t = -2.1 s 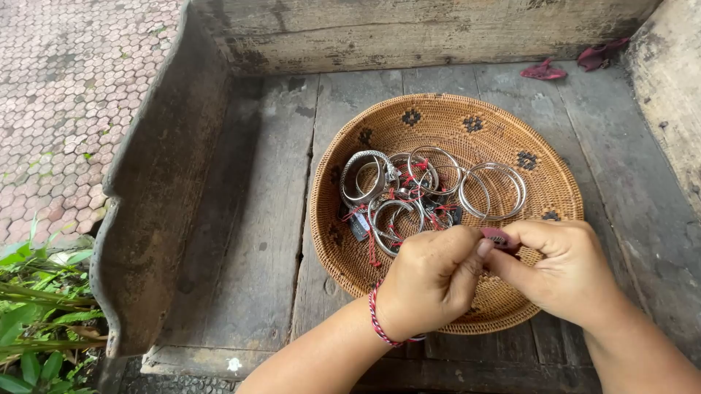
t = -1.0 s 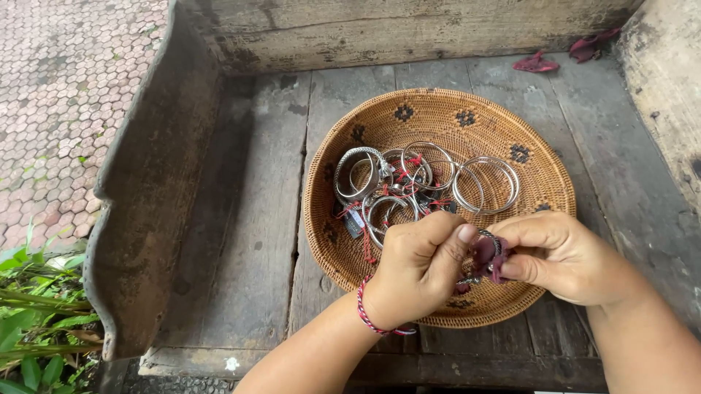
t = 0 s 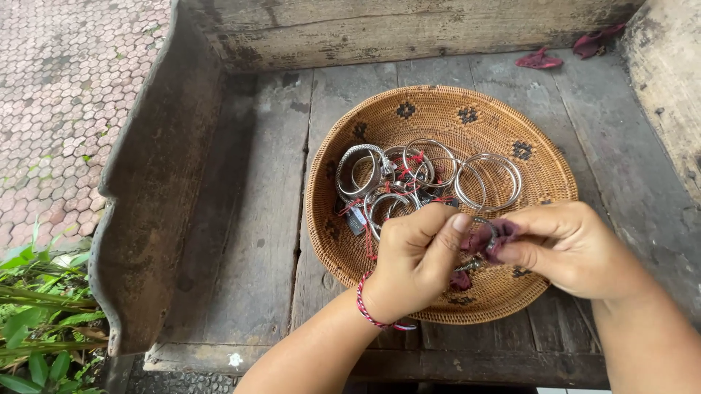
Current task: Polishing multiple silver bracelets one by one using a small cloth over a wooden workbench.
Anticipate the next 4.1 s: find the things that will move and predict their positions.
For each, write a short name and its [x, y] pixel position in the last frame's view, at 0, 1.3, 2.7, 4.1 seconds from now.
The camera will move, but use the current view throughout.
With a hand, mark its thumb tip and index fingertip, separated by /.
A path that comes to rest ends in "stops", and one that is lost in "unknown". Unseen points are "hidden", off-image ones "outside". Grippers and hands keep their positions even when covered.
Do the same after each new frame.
twisted silver cuff bracelet: [476, 245] [487, 246] [502, 223] [495, 229]
small maroon polishing cloth: [493, 239] [494, 230] [528, 215] [496, 222]
left hand: [463, 219]/[458, 245] [475, 231]/[467, 251] [486, 239]/[483, 256] [489, 241]/[463, 259]
right hand: [498, 258]/[479, 238] [501, 231]/[503, 240] [554, 202]/[527, 219] [515, 216]/[482, 211]

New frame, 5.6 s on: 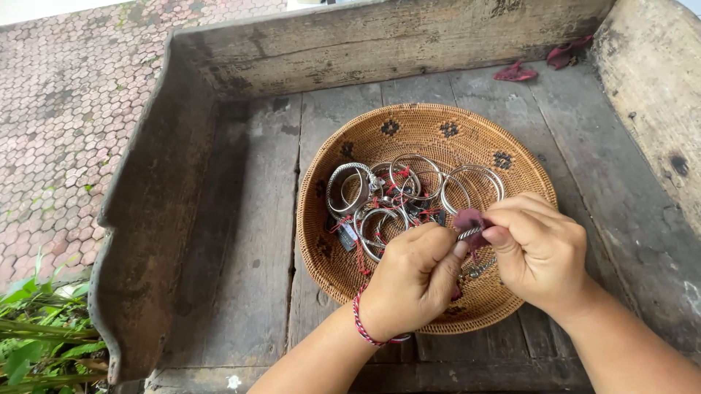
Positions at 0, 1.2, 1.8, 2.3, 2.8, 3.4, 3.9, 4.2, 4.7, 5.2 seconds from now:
twisted silver cuff bracelet: [469, 234] [464, 251] [482, 259] [472, 237] [470, 230] [464, 239] [470, 238] [458, 245] [472, 241] [465, 248]
small maroon polishing cloth: [471, 227] [458, 221] [475, 238] [476, 217] [499, 199] [524, 191] [471, 221] [467, 230] [504, 210] [482, 225]
left hand: [464, 246]/[436, 270] [455, 238]/[454, 253] [478, 260]/[457, 277] [463, 246]/[472, 246] [451, 235]/[455, 241] [450, 232]/[460, 252] [464, 250]/[452, 267] [454, 238]/[454, 261] [453, 237]/[466, 247] [454, 237]/[480, 237]
right hand: [492, 233]/[482, 225] [476, 235]/[470, 221] [493, 243]/[477, 242] [494, 229]/[489, 220] [521, 214]/[492, 196] [540, 206]/[529, 191] [481, 230]/[468, 225] [474, 243]/[471, 220] [512, 213]/[488, 205] [488, 237]/[493, 237]

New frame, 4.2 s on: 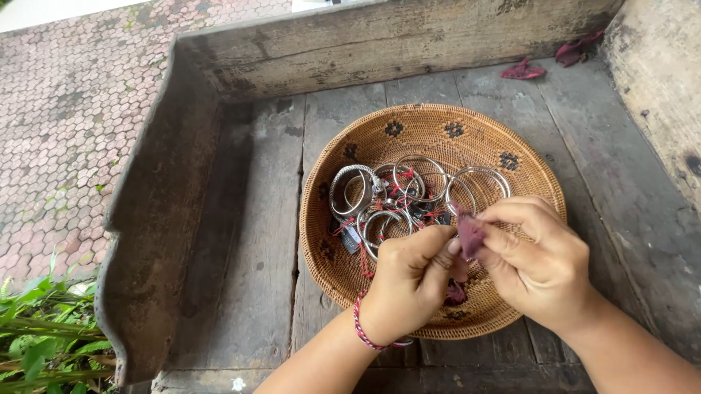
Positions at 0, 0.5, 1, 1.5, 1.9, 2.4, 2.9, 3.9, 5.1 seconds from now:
twisted silver cuff bracelet: [460, 250] [475, 246] [467, 252] [476, 265] [473, 282] [471, 266] [476, 272] [460, 275] [455, 266]
small maroon polishing cloth: [470, 234] [508, 214] [485, 230] [521, 221] [477, 245] [497, 230] [495, 231] [474, 257] [472, 251]
left hand: [456, 243]/[456, 266] [455, 242]/[468, 251] [456, 242]/[483, 241] [478, 291]/[498, 230] [472, 289]/[490, 235] [446, 282]/[477, 215] [450, 287]/[479, 224] [463, 279]/[490, 254] [448, 274]/[470, 280]
right hand: [477, 248]/[474, 224] [516, 217]/[492, 208] [491, 242]/[497, 241] [533, 224]/[516, 208] [482, 257]/[480, 247] [511, 246]/[493, 218] [500, 227]/[485, 229] [493, 274]/[472, 256] [488, 264]/[462, 260]

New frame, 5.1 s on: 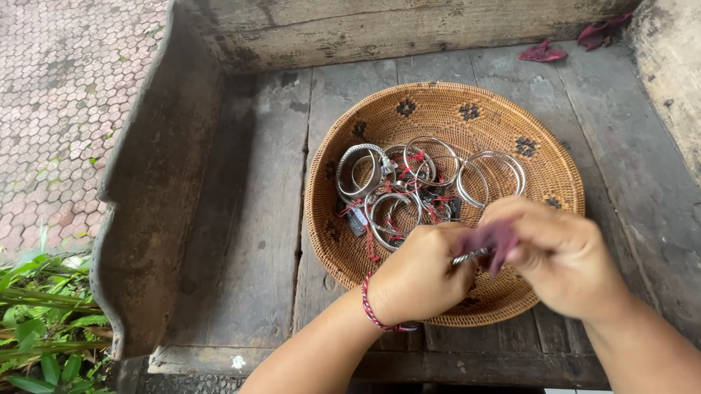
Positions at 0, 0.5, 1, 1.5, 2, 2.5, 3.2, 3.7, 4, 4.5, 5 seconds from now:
twisted silver cuff bracelet: [471, 256] [472, 259] [472, 256] [455, 254] [479, 252] [459, 252] [467, 256] [468, 260] [472, 267] [473, 257] [454, 249]
small maroon polishing cloth: [493, 241] [480, 237] [480, 240] [473, 252] [523, 203] [469, 224] [459, 232] [456, 241] [468, 247] [466, 242] [474, 232]
left hand: [462, 263]/[485, 270] [473, 262]/[470, 258] [475, 264]/[469, 259] [476, 251]/[469, 258] [474, 262]/[472, 264] [464, 253]/[454, 261] [473, 261]/[467, 261] [474, 265]/[458, 273] [476, 267]/[470, 262] [474, 266]/[465, 266] [486, 255]/[482, 272]
right hand: [511, 255]/[480, 250] [489, 233]/[484, 234] [486, 232]/[478, 234] [491, 269]/[473, 243] [514, 205]/[519, 207] [493, 251]/[475, 232] [473, 249]/[473, 232] [477, 267]/[465, 241] [480, 254]/[480, 245] [471, 266]/[482, 248] [493, 253]/[483, 223]

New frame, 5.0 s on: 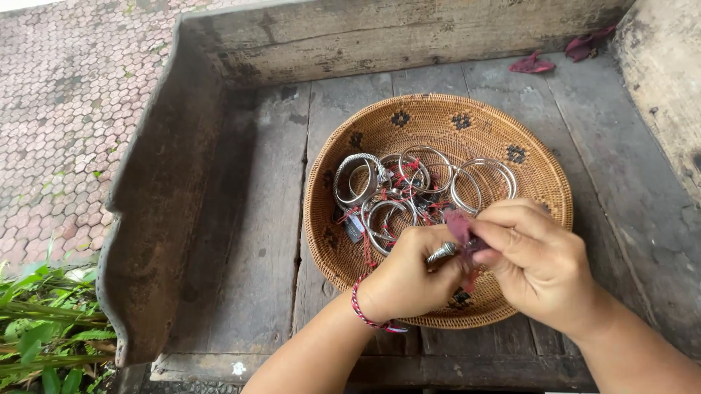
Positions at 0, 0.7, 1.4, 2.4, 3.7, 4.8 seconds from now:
twisted silver cuff bracelet: [445, 252] [456, 242] [470, 241] [476, 227] [474, 235] [464, 249]
small maroon polishing cloth: [462, 235] [478, 223] [465, 221] [481, 217] [530, 202] [467, 229]
left hand: [475, 258]/[472, 273] [481, 253]/[476, 239] [469, 237]/[463, 251] [469, 233]/[480, 219] [450, 226]/[445, 253] [459, 227]/[443, 254]
right hand: [480, 255]/[471, 226] [498, 237]/[492, 231] [479, 241]/[472, 218] [495, 222]/[484, 208] [556, 200]/[532, 183] [477, 236]/[467, 214]

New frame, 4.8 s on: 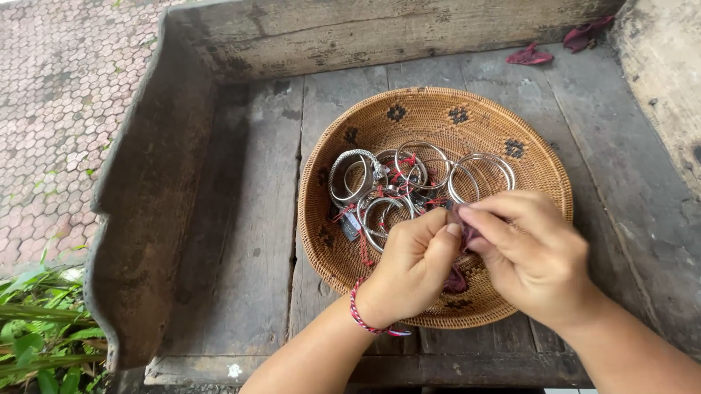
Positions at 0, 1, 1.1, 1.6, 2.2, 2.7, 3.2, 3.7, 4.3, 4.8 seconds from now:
twisted silver cuff bracelet: [462, 250] [461, 236] [454, 231] [451, 219] [459, 239] [456, 238] [461, 242] [463, 239] [481, 239] [474, 243]
small maroon polishing cloth: [466, 229] [472, 227] [472, 226] [470, 224] [468, 228] [512, 181] [473, 228] [484, 216] [501, 210] [483, 223]
left hand: [457, 226]/[441, 254] [448, 225]/[436, 256] [437, 219]/[429, 249] [421, 210]/[425, 235] [452, 218]/[443, 251] [437, 208]/[429, 243] [444, 215]/[439, 246] [445, 216]/[432, 247] [464, 230]/[455, 254] [464, 233]/[450, 257]
right hand: [476, 236]/[466, 213] [479, 229]/[471, 215] [488, 220]/[479, 212] [483, 225]/[475, 219] [476, 223]/[470, 201] [523, 184]/[510, 170] [486, 217]/[493, 244] [483, 221]/[478, 212] [502, 219]/[492, 208] [483, 228]/[479, 221]

